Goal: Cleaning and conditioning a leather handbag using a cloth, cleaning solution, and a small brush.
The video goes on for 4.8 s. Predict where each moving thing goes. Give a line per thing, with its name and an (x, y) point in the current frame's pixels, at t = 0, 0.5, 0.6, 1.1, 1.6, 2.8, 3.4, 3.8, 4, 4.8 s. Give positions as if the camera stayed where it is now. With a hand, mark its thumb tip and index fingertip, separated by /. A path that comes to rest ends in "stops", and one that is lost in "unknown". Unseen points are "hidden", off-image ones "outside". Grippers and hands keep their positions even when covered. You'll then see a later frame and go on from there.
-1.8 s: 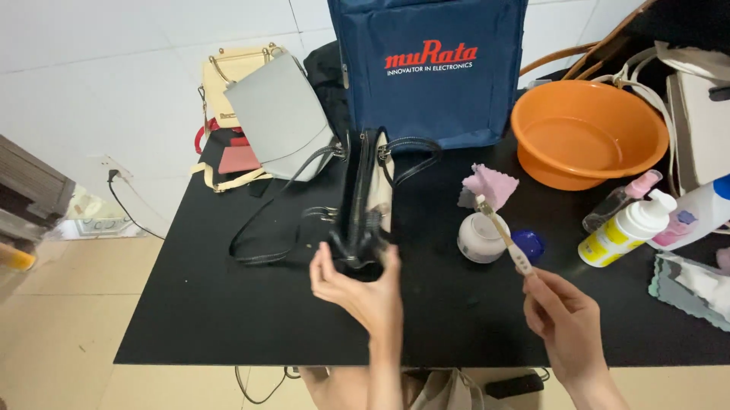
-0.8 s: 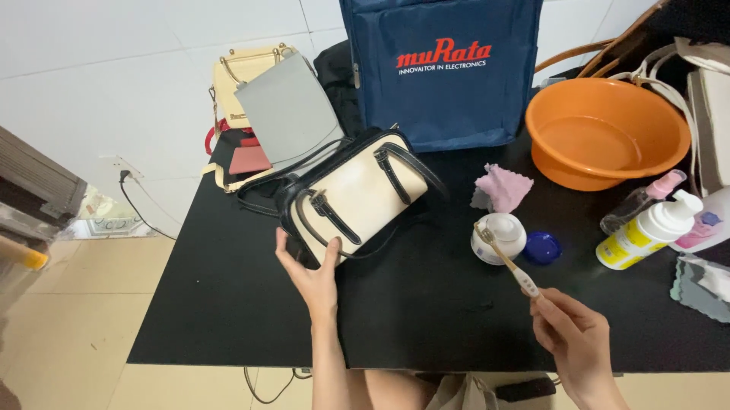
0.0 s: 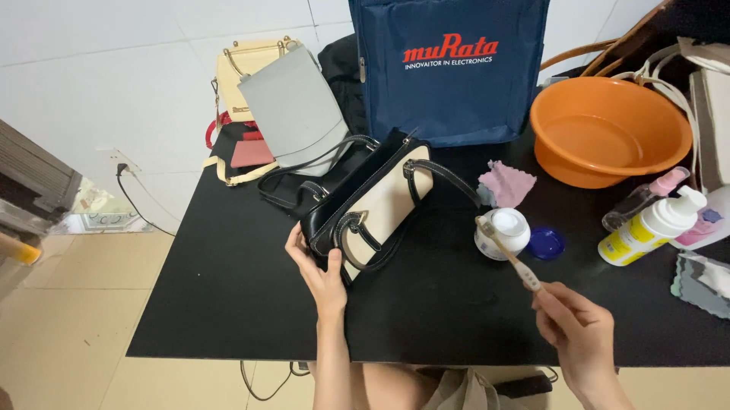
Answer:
cream handbag with black trim: (370, 203) (354, 194) (355, 195) (358, 196) (356, 195) stops
white toothbrush: (514, 262) (450, 254) (442, 251) (421, 238) (422, 231) (416, 238) (412, 231) (378, 216) (366, 236) (381, 267)
left hand: (334, 249)/(300, 225) (327, 241)/(287, 227) (325, 240)/(283, 222) (316, 233)/(275, 214) (314, 234)/(278, 219) (314, 231)/(278, 218) (312, 231)/(277, 217) (312, 229)/(277, 216) (310, 230)/(277, 216) (308, 237)/(277, 221)
right hand: (543, 294)/(531, 291) (473, 284)/(464, 275) (462, 278)/(456, 266) (432, 254)/(424, 240) (433, 252)/(428, 236) (426, 254)/(420, 238) (423, 246)/(419, 229) (395, 234)/(392, 219) (383, 253)/(373, 236) (403, 291)/(393, 266)

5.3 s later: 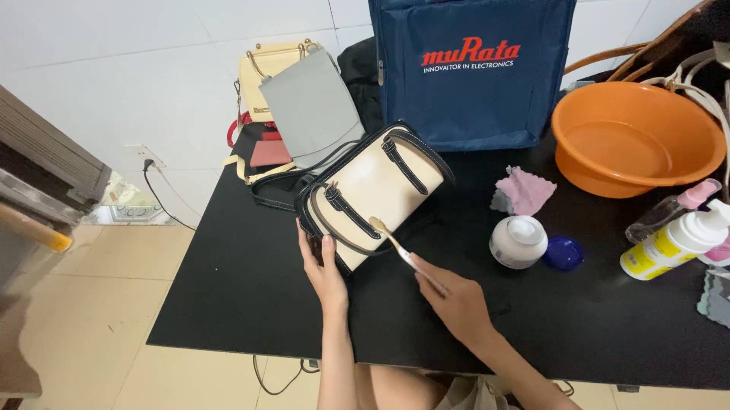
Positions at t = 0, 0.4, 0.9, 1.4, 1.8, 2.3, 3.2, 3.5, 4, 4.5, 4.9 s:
white toothbrush: (406, 255) (411, 245) (400, 250) (413, 232) (431, 221) (408, 235) (407, 215) (406, 219) (403, 224) (416, 209) (420, 209)
right hand: (421, 279)/(417, 253) (427, 267)/(420, 248) (419, 272)/(413, 255) (427, 257)/(421, 239) (433, 246)/(427, 223) (422, 256)/(415, 233) (428, 232)/(416, 212) (426, 237)/(419, 224) (422, 242)/(417, 231) (428, 232)/(428, 222) (432, 230)/(428, 222)

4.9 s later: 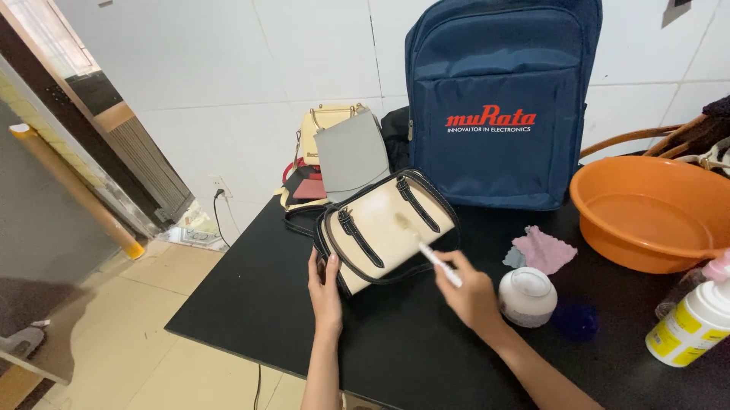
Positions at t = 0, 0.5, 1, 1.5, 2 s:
white toothbrush: (428, 251) (435, 245) (406, 267) (407, 257) (414, 250)
right hand: (438, 273)/(433, 264) (441, 270)/(439, 258) (429, 289)/(419, 273) (426, 282)/(427, 274) (431, 275)/(430, 266)

